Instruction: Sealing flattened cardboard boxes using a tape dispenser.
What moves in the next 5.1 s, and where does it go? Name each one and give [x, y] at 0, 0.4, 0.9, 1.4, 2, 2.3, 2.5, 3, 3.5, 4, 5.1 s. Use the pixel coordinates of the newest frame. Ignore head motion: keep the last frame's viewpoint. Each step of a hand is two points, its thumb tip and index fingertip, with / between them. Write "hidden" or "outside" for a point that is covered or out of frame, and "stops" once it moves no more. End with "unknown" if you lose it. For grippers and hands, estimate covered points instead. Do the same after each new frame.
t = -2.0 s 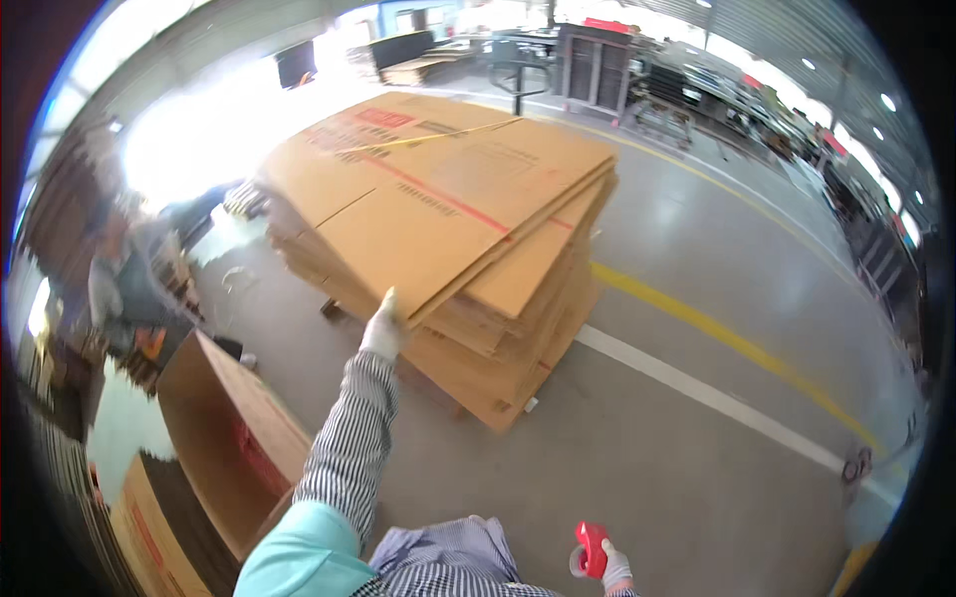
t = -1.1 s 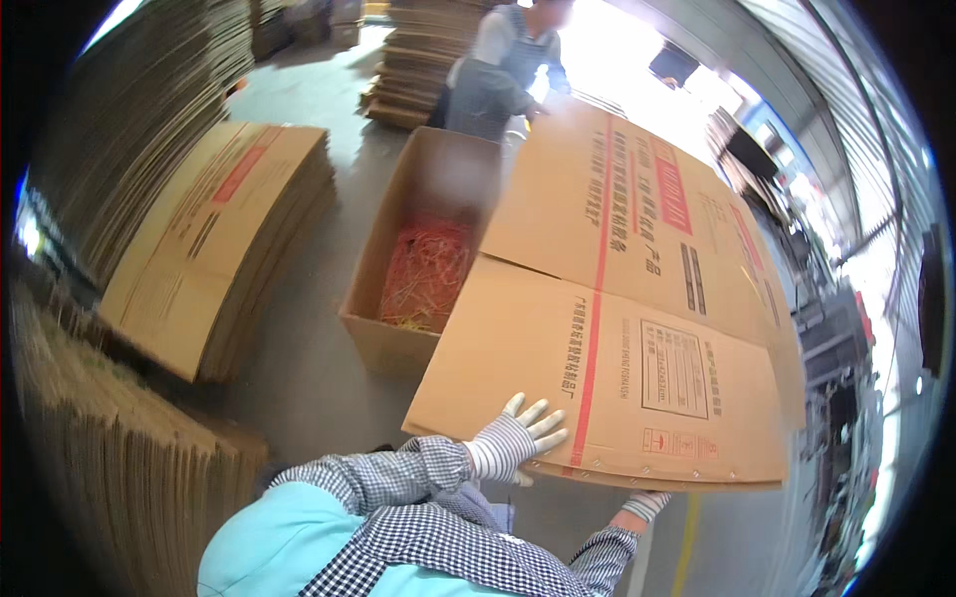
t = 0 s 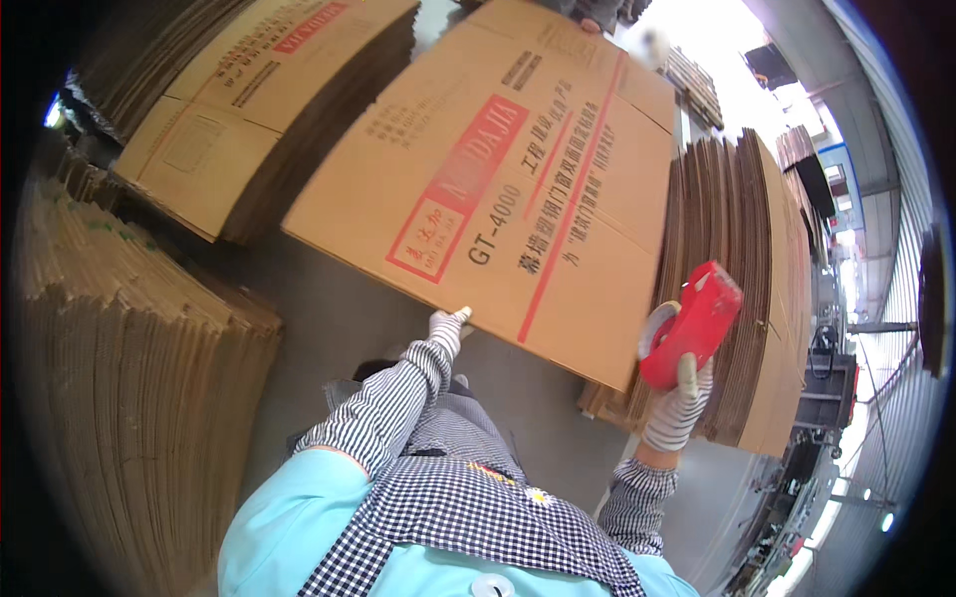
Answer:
red tape dispenser: [687, 325] [596, 400] [533, 358] [483, 329] [471, 312] [488, 315] [481, 301] [487, 304] [494, 311] [494, 322] [522, 329]
flattened printed cardboard box: [504, 260] [442, 269] stops
left hand: [468, 304]/[464, 298] [474, 248]/[478, 253] [500, 308]/[542, 331] [429, 270]/[443, 267] [453, 280]/[452, 280] [327, 216]/[330, 221] [349, 209]/[346, 205] [449, 288]/[471, 261] [468, 294]/[477, 284] [460, 286]/[458, 295] [316, 242]/[324, 252]
right hand: [691, 358]/[696, 316] [604, 405]/[594, 397] [547, 392]/[544, 364] [497, 363]/[499, 334] [487, 347]/[487, 318] [491, 331]/[511, 320] [484, 323]/[495, 312] [485, 333]/[495, 307] [497, 332]/[503, 309] [498, 356]/[506, 319] [524, 357]/[531, 329]

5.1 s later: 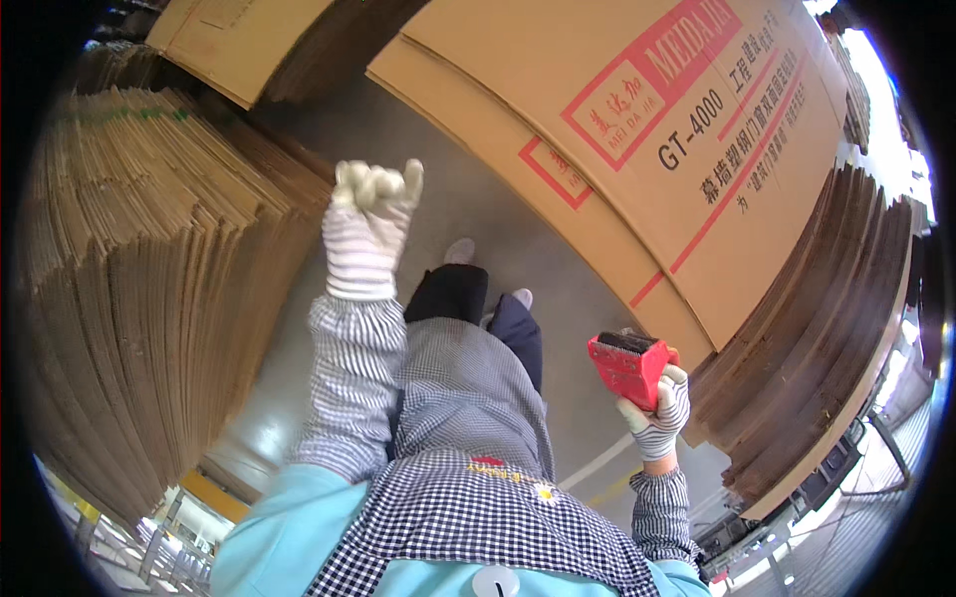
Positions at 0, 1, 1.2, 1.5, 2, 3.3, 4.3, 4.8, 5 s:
red tape dispenser: [630, 367] [604, 370] [611, 377] [618, 369] [610, 340] [658, 357] [657, 407] [703, 421] [701, 423]
flattened printed cardboard box: [650, 127] [650, 127] [650, 127] [650, 127] [650, 127] [650, 127] [664, 158] [697, 196] [684, 199]
flattened printed cardboard box: [550, 182] [550, 182] [550, 182] [550, 182] [550, 182] [559, 207] [609, 259] stops
left hand: [347, 176]/[360, 194] [577, 335]/[581, 336] [562, 304]/[574, 298] [570, 325]/[601, 279] [496, 200]/[501, 211] [457, 130]/[446, 144] [517, 130]/[508, 128] [643, 303]/[644, 294] [607, 282]/[605, 280]
right hand: [616, 402]/[643, 379] [629, 402]/[627, 385] [617, 409]/[626, 389] [612, 406]/[630, 380] [615, 368]/[633, 347] [654, 360]/[669, 360] [664, 416]/[656, 412] [728, 430]/[708, 411] [726, 432]/[705, 412]

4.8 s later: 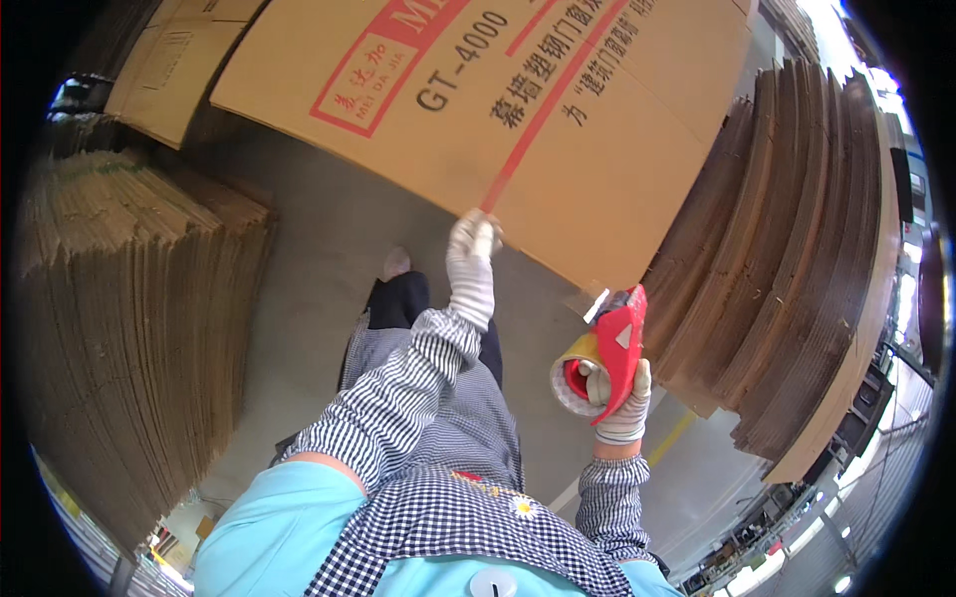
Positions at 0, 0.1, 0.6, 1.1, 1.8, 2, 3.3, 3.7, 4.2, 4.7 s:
red tape dispenser: [603, 358] [597, 361] [468, 334] [402, 222] [542, 271] [563, 291] [544, 184] [636, 251] [741, 80] [695, 265]
flattened printed cardboard box: [508, 97] [495, 106] [408, 90] [409, 77] [428, 80] [416, 91] [446, 3] outside outside outside
left hand: [487, 231]/[489, 223] [427, 216]/[434, 218] [409, 258]/[466, 267] [279, 136]/[260, 131] [280, 142]/[289, 146] [246, 150]/[258, 154] [365, 237]/[371, 224] [298, 169]/[328, 148] [287, 180]/[336, 234] [315, 149]/[359, 177]
right hand: [646, 365]/[611, 345] [639, 367]/[602, 345] [479, 359]/[489, 335] [395, 227]/[428, 222] [530, 291]/[554, 288] [563, 304]/[595, 293] [561, 193]/[559, 196] [669, 267]/[649, 256] [765, 95]/[733, 100] [689, 280]/[685, 269]

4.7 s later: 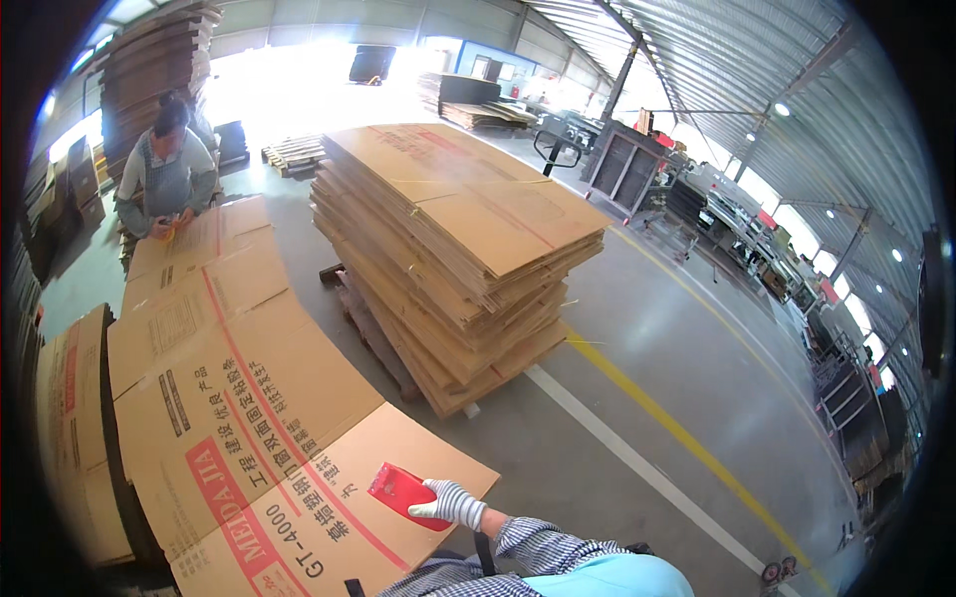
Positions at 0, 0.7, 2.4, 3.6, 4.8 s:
red tape dispenser: [408, 496] [414, 501] [356, 424] [447, 353] [210, 365]
flattened printed cardboard box: [254, 425] [248, 450] [218, 345] [266, 443] [187, 387]
flattened printed cardboard box: [209, 234] [209, 234] hidden [203, 369] [217, 383]
left hand: outside outside/[343, 588] [255, 472]/[246, 470] [230, 444]/[225, 426] [142, 460]/[136, 467]
right hand: [407, 510]/[414, 493] [420, 517]/[432, 496] [352, 446]/[374, 432] [444, 347]/[451, 347] [208, 352]/[216, 364]

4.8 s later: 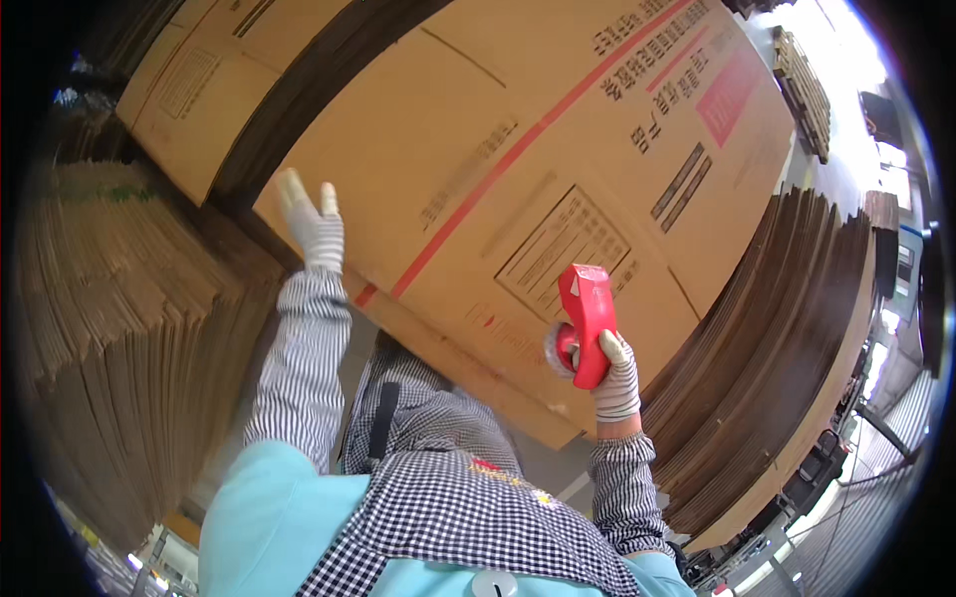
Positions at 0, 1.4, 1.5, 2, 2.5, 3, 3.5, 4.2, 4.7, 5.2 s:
red tape dispenser: [583, 324] [618, 209] [662, 260] [678, 282] [632, 274] [610, 242] [655, 307] [625, 415] [630, 481] [579, 509]
flattened printed cardboard box: [545, 187] [545, 187] [545, 187] [545, 187] [545, 187] [545, 187] [545, 187] [679, 134] [551, 219] [549, 152]
left hand: [333, 189]/[314, 175] [501, 83]/[506, 85] [508, 90]/[515, 93] [474, 92]/[479, 101] [603, 215]/[628, 238] [487, 101]/[478, 87] [498, 106]/[500, 113] [615, 119]/[608, 127] [399, 290]/[409, 282] [461, 303]/[465, 296]
right hand: [606, 334]/[589, 325] [635, 218]/[636, 220] [667, 261]/[667, 259] [683, 292]/[691, 293] [642, 289]/[643, 285] [616, 243]/[620, 245] [651, 301]/[656, 301] [626, 412]/[636, 419] [640, 500]/[629, 482] [591, 520]/[584, 495]

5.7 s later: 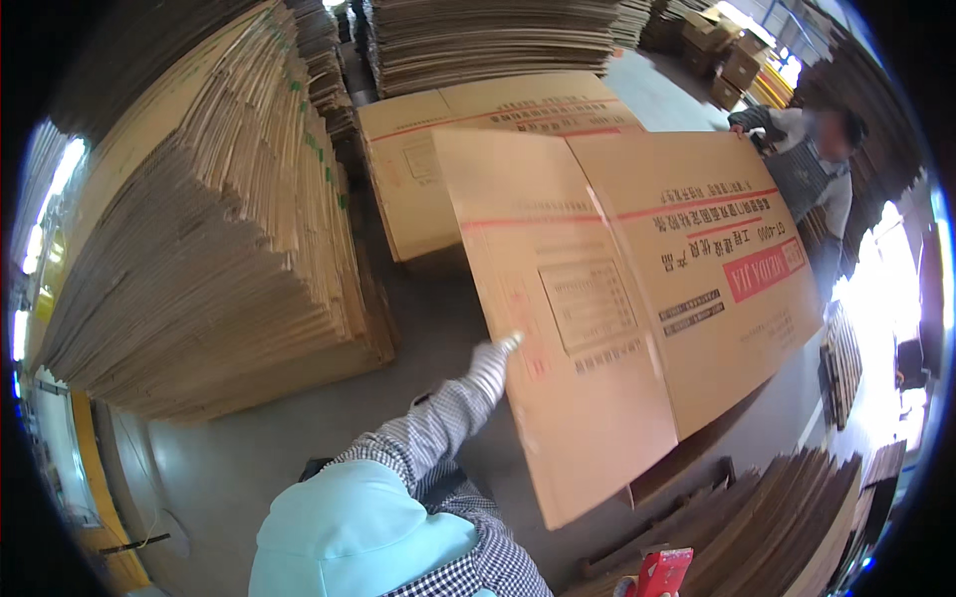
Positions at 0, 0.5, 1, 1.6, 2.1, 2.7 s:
red tape dispenser: [659, 575] [636, 355] [582, 215] [538, 236] [557, 228] [550, 223]
flattened printed cardboard box: [627, 284] [511, 144] [495, 133] [473, 133] [458, 154] [458, 154]
left hand: [518, 339]/[517, 340] [425, 207]/[421, 217] [395, 209]/[379, 209] [387, 176]/[382, 182] [364, 189]/[372, 204] [400, 184]/[384, 173]
right hand: [657, 573]/[646, 557] [660, 350]/[646, 351] [571, 221]/[583, 220] [529, 250]/[545, 240] [545, 239]/[567, 232] [538, 233]/[558, 231]

